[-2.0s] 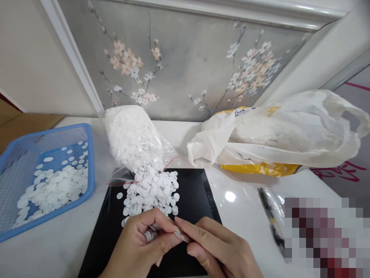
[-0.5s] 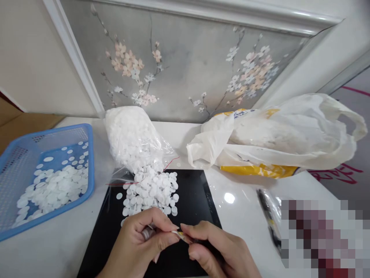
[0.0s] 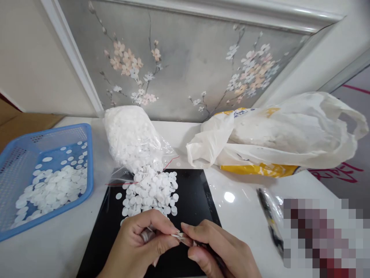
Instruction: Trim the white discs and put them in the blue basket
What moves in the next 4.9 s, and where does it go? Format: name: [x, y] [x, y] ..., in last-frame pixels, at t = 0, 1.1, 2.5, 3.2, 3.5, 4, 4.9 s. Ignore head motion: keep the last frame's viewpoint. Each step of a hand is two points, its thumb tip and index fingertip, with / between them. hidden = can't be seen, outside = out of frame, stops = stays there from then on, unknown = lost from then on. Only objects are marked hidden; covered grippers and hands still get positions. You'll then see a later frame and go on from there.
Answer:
dark thread snips: [199, 246] [197, 245] [197, 242] [197, 243] [197, 238] [229, 189] [234, 203]
handful of white discs: [147, 235] [147, 235] [147, 236] [147, 237] [148, 237] [152, 233] [150, 249]
white disc: [176, 236] [176, 236] [177, 235] [177, 236] [178, 236] [175, 238] [163, 231]
left hand: [180, 234]/[173, 239] [181, 237]/[174, 240] [178, 237]/[178, 239] [178, 237]/[178, 239] [180, 236]/[178, 240] [178, 238]/[170, 238] [167, 216]/[172, 236]
right hand: [192, 253]/[182, 232] [192, 251]/[181, 233] [194, 245]/[184, 231] [195, 245]/[184, 231] [195, 241]/[184, 230] [226, 192]/[217, 172] [214, 193]/[212, 198]

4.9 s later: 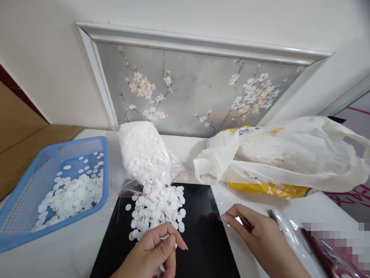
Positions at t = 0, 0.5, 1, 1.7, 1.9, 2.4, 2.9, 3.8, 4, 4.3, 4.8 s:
dark thread snips: [245, 222] [244, 223] [237, 225] [234, 227] [233, 228] [230, 227] [226, 223] [205, 245] [204, 262] [202, 270] [204, 258]
handful of white discs: [162, 261] hidden hidden [141, 245] [141, 244] [142, 243] hidden hidden hidden [156, 249] [156, 247]
white disc: [181, 227] [181, 227] [181, 227] [181, 227] [181, 227] [181, 227] [181, 227] [183, 228] [180, 239] stops
left hand: [179, 229]/[183, 251] [167, 217]/[168, 239] [144, 194]/[142, 221] [156, 241]/[155, 233] [156, 241]/[155, 234] [162, 223]/[163, 224] [156, 204]/[157, 234] [180, 233]/[179, 242] [182, 243]/[181, 247] [180, 244]/[182, 242] [176, 239]/[181, 234]
right hand: [224, 210]/[223, 215] [225, 210]/[230, 227] [218, 214]/[227, 232] [216, 219]/[212, 223] [215, 220]/[212, 223] [211, 225]/[206, 229] [215, 210]/[205, 207] [198, 233]/[186, 235] [189, 243]/[179, 242] [186, 248]/[179, 253] [185, 244]/[181, 253]

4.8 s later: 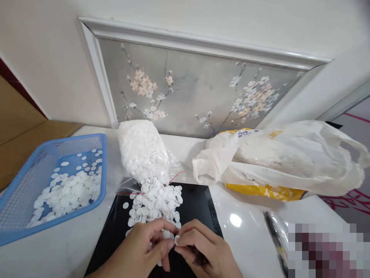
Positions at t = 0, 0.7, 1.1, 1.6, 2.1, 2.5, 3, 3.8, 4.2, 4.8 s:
dark thread snips: [201, 257] [206, 251] [206, 251] [206, 251] [211, 261] [212, 266] [200, 237] [203, 230] [203, 234] [203, 256]
handful of white discs: [152, 246] [152, 243] [151, 244] [151, 245] [153, 257] [153, 259] hidden hidden hidden hidden
white disc: hidden hidden hidden hidden hidden [179, 226] [179, 226] [180, 226] [179, 239] [177, 237]
left hand: [173, 238]/[178, 233] [177, 238]/[173, 252] [177, 231]/[176, 254] [178, 239]/[177, 253] [172, 218]/[179, 246] [175, 219]/[178, 250] [166, 209]/[149, 254] [176, 224]/[172, 241] [183, 237]/[180, 254] [179, 230]/[174, 261]
right hand: [181, 243]/[177, 252] [177, 247]/[180, 238] [179, 246]/[179, 242] [179, 247]/[180, 241] [184, 246]/[181, 248] [189, 246]/[182, 235] [185, 224]/[183, 231] [187, 221]/[185, 233] [177, 232]/[184, 245] [183, 243]/[178, 242]

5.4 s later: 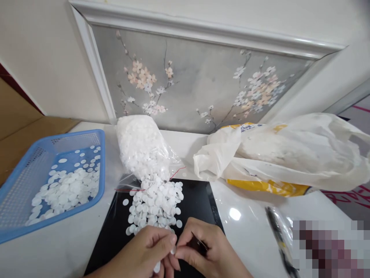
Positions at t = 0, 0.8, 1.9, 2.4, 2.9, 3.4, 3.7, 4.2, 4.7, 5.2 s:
dark thread snips: [201, 245] [205, 226] [203, 233] [208, 252] [200, 223] [206, 226] [204, 231] [202, 233] [205, 252] [208, 250]
handful of white discs: [157, 266] [154, 252] [160, 262] [157, 259] [157, 262] [155, 254] [156, 240] [158, 241] [156, 239] [156, 239]
white disc: [179, 223] [182, 231] [176, 240] [165, 253] hidden hidden hidden hidden hidden hidden
white disc: hidden [178, 211] [178, 211] [178, 211] [178, 211] [183, 227] [179, 237] [179, 241] [175, 241] [180, 241]
left hand: [181, 234]/[175, 265] [177, 225]/[174, 252] [181, 223]/[179, 259] [172, 217]/[177, 250] [178, 231]/[181, 244] [176, 236]/[177, 240] [183, 234]/[173, 242] [183, 233]/[176, 246] [182, 229]/[176, 244] [181, 226]/[177, 249]
right hand: [172, 248]/[181, 257] [182, 221]/[189, 237] [177, 229]/[182, 245] [181, 245]/[176, 247] [186, 215]/[179, 211] [183, 228]/[187, 235] [176, 240]/[185, 245] [176, 238]/[184, 247] [181, 241]/[177, 246] [179, 248]/[178, 247]

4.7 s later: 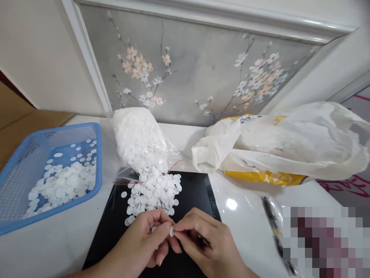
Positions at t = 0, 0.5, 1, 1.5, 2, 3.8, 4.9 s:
dark thread snips: [201, 240] [204, 239] [205, 238] [207, 217] [204, 219] hidden [250, 222]
white disc: [172, 231] [176, 231] [175, 227] [182, 219] [181, 220] hidden hidden
left hand: [179, 219]/[173, 234] [178, 217]/[174, 239] [182, 223]/[176, 229] [176, 213]/[173, 220] [171, 207]/[174, 222] [154, 192]/[175, 207] [159, 199]/[173, 209]
right hand: [178, 231]/[174, 235] [176, 238]/[175, 236] [176, 235]/[178, 238] [182, 210]/[185, 224] [180, 215]/[186, 227] unknown

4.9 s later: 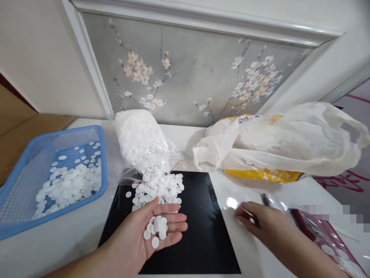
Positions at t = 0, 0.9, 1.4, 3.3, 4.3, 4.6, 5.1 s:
dark thread snips: [250, 217] [232, 215] [234, 216] [201, 212] [211, 217] [214, 218] [216, 213]
handful of white discs: [157, 229] [141, 221] [162, 231] hidden hidden hidden hidden
left hand: [163, 198]/[177, 207] [161, 202]/[168, 202] [156, 189]/[182, 202] unknown
right hand: [237, 214]/[238, 223] [215, 206]/[211, 210] [216, 207]/[212, 210] [190, 206]/[185, 204] [197, 213]/[192, 217] [193, 216]/[191, 217] [192, 210]/[194, 211]

